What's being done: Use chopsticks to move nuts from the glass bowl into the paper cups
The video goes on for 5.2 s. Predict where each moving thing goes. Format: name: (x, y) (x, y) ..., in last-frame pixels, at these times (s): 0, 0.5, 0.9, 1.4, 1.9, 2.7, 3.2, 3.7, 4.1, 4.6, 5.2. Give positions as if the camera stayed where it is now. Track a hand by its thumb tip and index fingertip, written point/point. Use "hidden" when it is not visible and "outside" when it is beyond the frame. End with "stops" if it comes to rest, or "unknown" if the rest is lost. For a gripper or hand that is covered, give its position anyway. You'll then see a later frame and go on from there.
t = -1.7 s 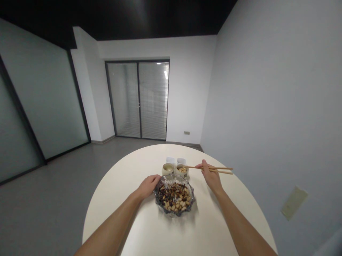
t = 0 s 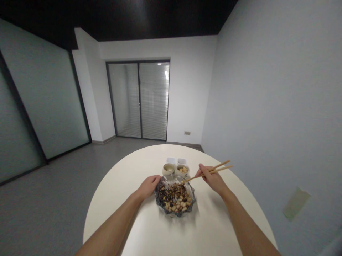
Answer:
pair of wooden chopsticks: (207, 173) (210, 171) (206, 172) (206, 172) (205, 172) (198, 180) (197, 181) (201, 174) (202, 173) (198, 173) (193, 173)
small tan nut: (182, 183) (186, 169) hidden hidden hidden hidden hidden hidden hidden hidden hidden
small pale nut: hidden hidden hidden hidden hidden hidden (178, 201) (176, 183) (176, 175) (172, 168) hidden
right hand: (199, 164)/(197, 178) (201, 162)/(195, 171) (198, 163)/(193, 169) (197, 164)/(191, 170) (196, 165)/(191, 171) (192, 169)/(192, 186) (191, 171)/(191, 187) (195, 165)/(192, 178) (195, 163)/(189, 174) (192, 163)/(185, 171) (188, 164)/(182, 172)

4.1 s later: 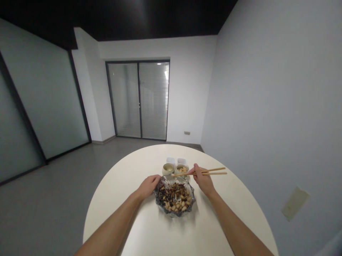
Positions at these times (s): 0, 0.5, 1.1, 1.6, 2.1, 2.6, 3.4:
pair of wooden chopsticks: (201, 173) (197, 173) (193, 173) (192, 171) (199, 174) (199, 179) (200, 178)
small pale nut: (176, 176) (172, 168) hidden hidden hidden hidden hidden
right hand: (194, 164)/(188, 175) (192, 164)/(184, 172) (187, 165)/(181, 172) (188, 163)/(181, 171) (194, 164)/(188, 178) (192, 170)/(192, 187) (191, 170)/(192, 187)

